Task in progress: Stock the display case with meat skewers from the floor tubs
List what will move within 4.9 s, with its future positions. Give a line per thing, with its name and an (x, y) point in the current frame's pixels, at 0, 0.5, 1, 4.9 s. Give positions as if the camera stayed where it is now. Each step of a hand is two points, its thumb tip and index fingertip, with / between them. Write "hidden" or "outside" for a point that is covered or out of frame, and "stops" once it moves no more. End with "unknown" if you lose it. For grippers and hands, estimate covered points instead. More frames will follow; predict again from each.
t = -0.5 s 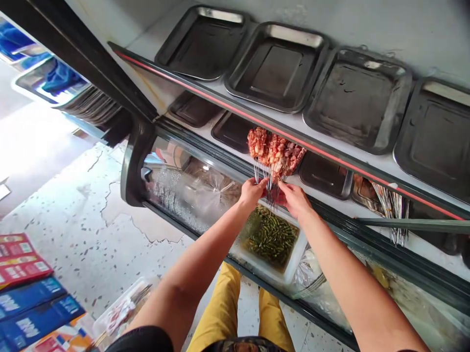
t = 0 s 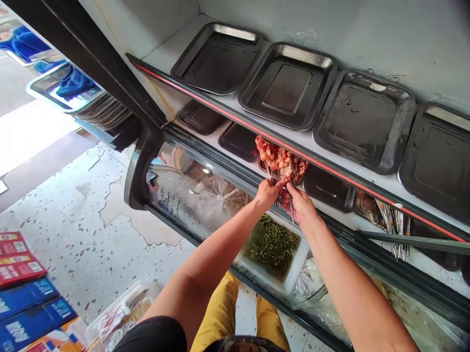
bunch of red-orange meat skewers: (272, 159) (270, 157) (278, 177) outside
bunch of pink fatty meat skewers: (293, 173) (309, 189) (329, 209) outside
left hand: (290, 179)/(281, 188) (278, 170)/(275, 178) (281, 214)/(268, 219) outside

